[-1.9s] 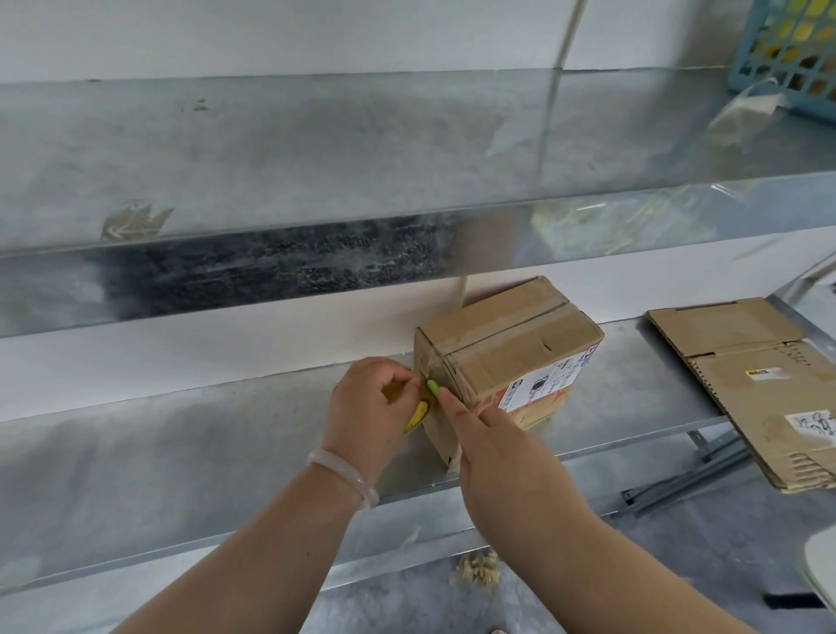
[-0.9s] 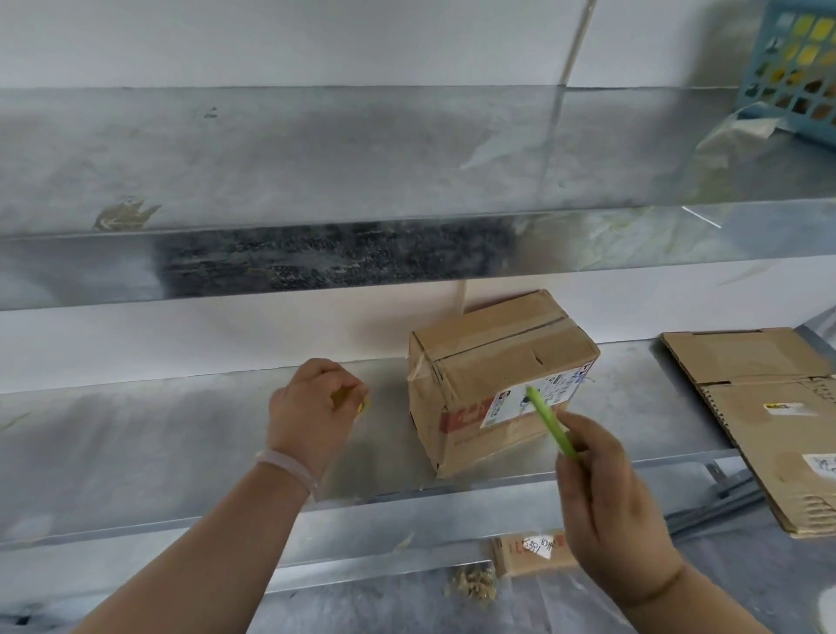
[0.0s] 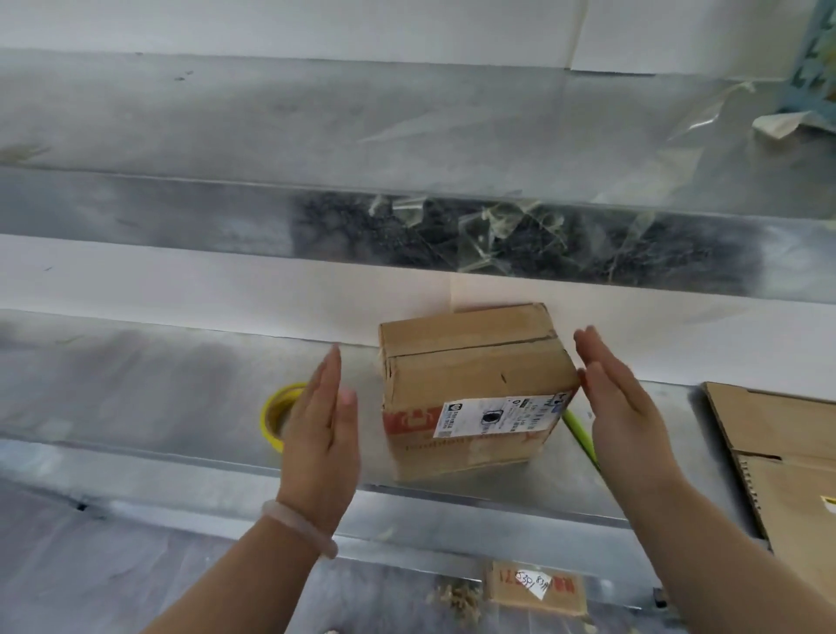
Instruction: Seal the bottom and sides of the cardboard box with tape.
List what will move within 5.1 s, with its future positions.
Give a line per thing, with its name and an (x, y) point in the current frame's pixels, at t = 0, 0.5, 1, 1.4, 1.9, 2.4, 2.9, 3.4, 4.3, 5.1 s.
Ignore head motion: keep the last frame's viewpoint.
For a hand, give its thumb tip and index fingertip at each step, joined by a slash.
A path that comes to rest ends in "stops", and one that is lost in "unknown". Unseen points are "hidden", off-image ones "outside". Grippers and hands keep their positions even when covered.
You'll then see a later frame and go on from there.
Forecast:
left hand: (351, 389)/(343, 354) (416, 319)/(379, 330) (377, 335)/(366, 318) (429, 317)/(414, 337) (397, 318)/(384, 304) (398, 323)/(392, 303) (398, 321)/(396, 301) (388, 328)/(383, 304) (429, 317)/(424, 336) (446, 390)/(420, 347)
right hand: (588, 365)/(581, 330) (514, 309)/(516, 328) (543, 332)/(514, 341) (499, 317)/(503, 346) (532, 327)/(547, 297) (505, 386)/(536, 322) (501, 342)/(518, 318) (544, 342)/(552, 304) (527, 330)/(511, 359) (480, 397)/(507, 362)

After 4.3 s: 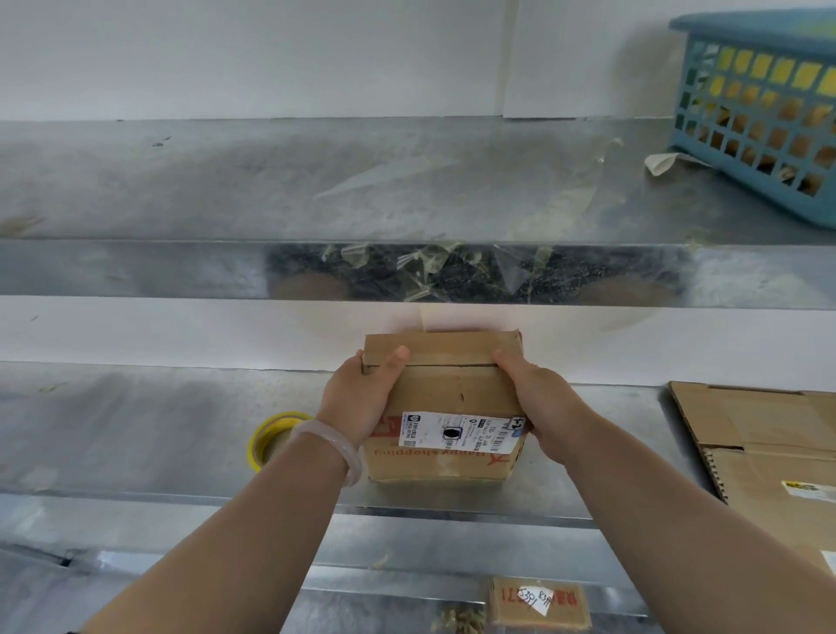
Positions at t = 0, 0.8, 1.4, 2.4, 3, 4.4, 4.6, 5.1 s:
small cardboard box with shipping label: (443, 404) (443, 399) (448, 403) (423, 441) (418, 411) (409, 425) stops
yellow tape roll: (278, 442) (278, 442) (278, 442) (278, 442) (278, 442) (300, 389) (288, 393) (304, 416)
left hand: (401, 340)/(399, 358) (420, 407)/(396, 368) (391, 378)/(365, 338) (406, 526)/(360, 427) (367, 485)/(352, 400) (315, 420)/(303, 402) (312, 416)/(285, 411) (301, 427)/(303, 413)
right hand: (492, 345)/(481, 373) (453, 411)/(478, 376) (522, 367)/(526, 343) (437, 501)/(417, 441) (437, 457)/(425, 407) (362, 398)/(357, 411) (364, 398)/(357, 414) (358, 385)/(365, 377)

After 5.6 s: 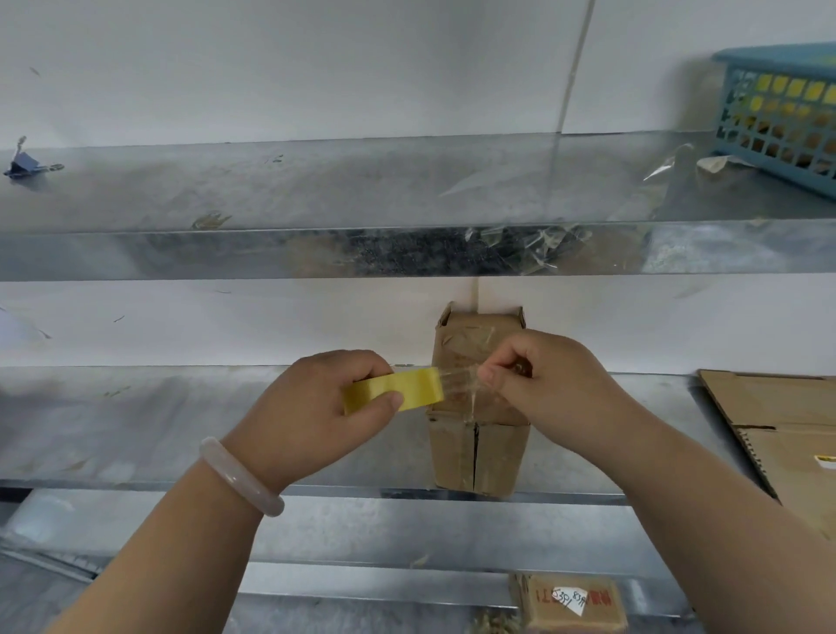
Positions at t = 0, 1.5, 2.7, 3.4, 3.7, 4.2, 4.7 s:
small cardboard box with shipping label: (477, 403) (477, 403) (477, 403) (479, 381) stops
yellow tape roll: (392, 390) (399, 405) (408, 408) (400, 407) (400, 411) (378, 410) (378, 419)
left hand: (400, 394)/(392, 397) (423, 403)/(391, 408) (428, 405)/(410, 417) (411, 406)/(419, 386) (411, 411)/(423, 397) (401, 427)/(412, 384) (406, 418)/(412, 419)
right hand: (478, 364)/(483, 378) (542, 423)/(540, 434) (478, 421)/(463, 395) (456, 416)/(453, 391) (441, 409)/(436, 383) stops

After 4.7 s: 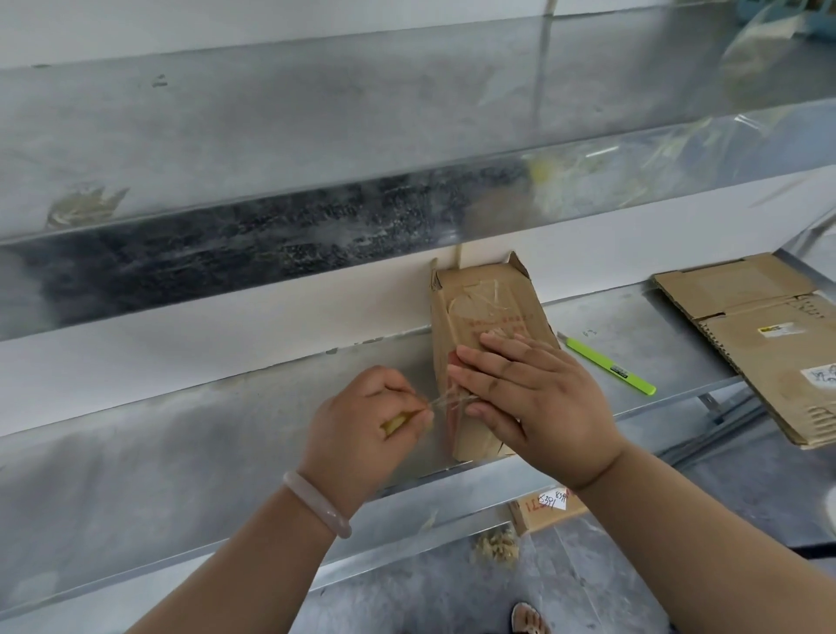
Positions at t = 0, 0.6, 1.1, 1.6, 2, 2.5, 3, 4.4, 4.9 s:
small cardboard box with shipping label: (486, 342) (496, 362) (496, 362) (496, 362) (496, 362) (496, 362) (496, 362) (502, 348) (509, 351)
yellow tape roll: (396, 424) (410, 427) (413, 435) (415, 430) (423, 432) (429, 445) hidden (332, 431) (332, 431)
green utility knife: (609, 365) (589, 353) (616, 386) (465, 455) (448, 418) (449, 413) (579, 400) (590, 387) (590, 387)
left hand: (429, 412)/(430, 409) (426, 412)/(423, 413) (425, 418)/(424, 418) (424, 412)/(424, 411) (431, 415)/(429, 415) (440, 423)/(435, 431) (365, 389)/(362, 397) (503, 366)/(455, 345) (501, 383)/(435, 346)
right hand: (467, 392)/(453, 360) (600, 387)/(612, 365) (641, 412)/(622, 388) (470, 477)/(456, 406) (479, 476)/(456, 398) (479, 467)/(459, 391) (593, 446)/(591, 391) (508, 369)/(535, 321) (553, 364)/(557, 324)

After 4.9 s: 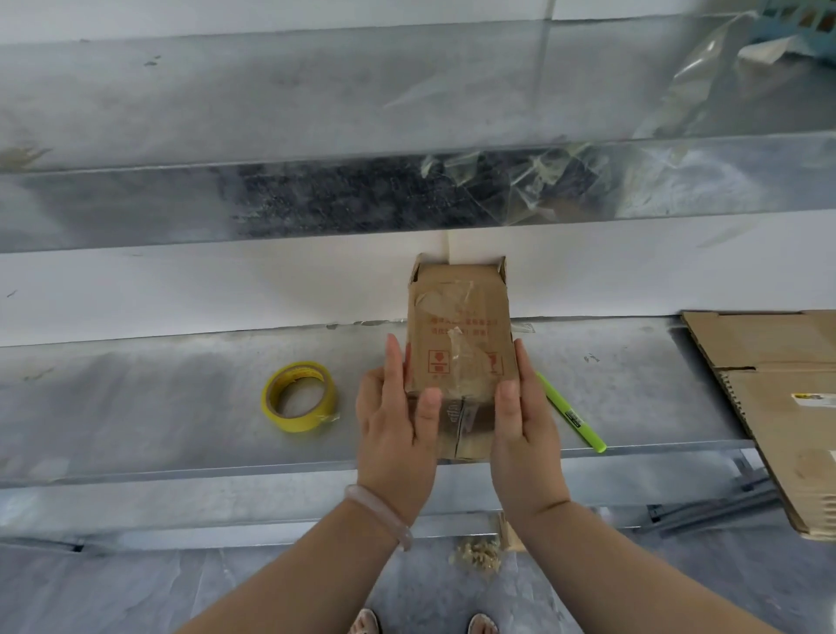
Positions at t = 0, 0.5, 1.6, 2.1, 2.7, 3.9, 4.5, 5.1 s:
small cardboard box with shipping label: (458, 356) (458, 354) (461, 358) (463, 367) (484, 391) (430, 361) stops
yellow tape roll: (299, 397) (299, 397) (299, 397) (299, 397) (299, 397) (299, 397) (300, 399) (311, 327)
left hand: (435, 384)/(393, 336) (419, 382)/(400, 345) (407, 381)/(400, 351) (451, 383)/(419, 333) (361, 388)/(392, 401) (402, 401)/(382, 353) (306, 433)/(305, 428) (325, 350)/(325, 338)
right hand: (499, 377)/(516, 338) (505, 381)/(517, 339) (521, 381)/(520, 341) (531, 392)/(527, 330) (556, 397)/(585, 321) (450, 419)/(430, 344) (442, 418)/(434, 347) (347, 340)/(352, 310)

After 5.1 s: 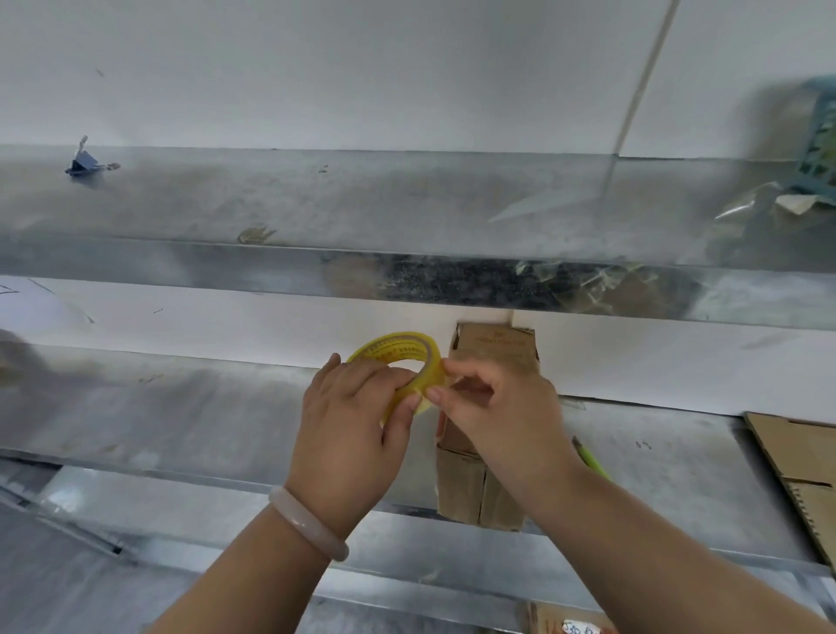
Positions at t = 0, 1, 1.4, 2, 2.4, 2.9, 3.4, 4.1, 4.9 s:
small cardboard box with shipping label: (483, 425) (483, 425) (483, 425) (483, 425) (483, 425) (483, 425) (483, 425) (483, 425) (493, 406)
yellow tape roll: (397, 371) (416, 449) (398, 455) (393, 435) (404, 434) (415, 437) (415, 436) (422, 437) (414, 438)
left hand: (409, 392)/(406, 382) (402, 436)/(394, 447) (405, 443)/(380, 453) (414, 444)/(385, 427) (424, 444)/(396, 430) (435, 441)/(408, 435) (435, 442)/(409, 437) (442, 440)/(417, 439) (438, 446)/(427, 434)
right hand: (427, 386)/(432, 362) (508, 393)/(505, 399) (556, 420)/(553, 429) (587, 451)/(585, 460) (581, 457)/(578, 465) (541, 463)/(541, 479) (539, 458)/(541, 417) (520, 457)/(552, 397) (451, 450)/(453, 404)

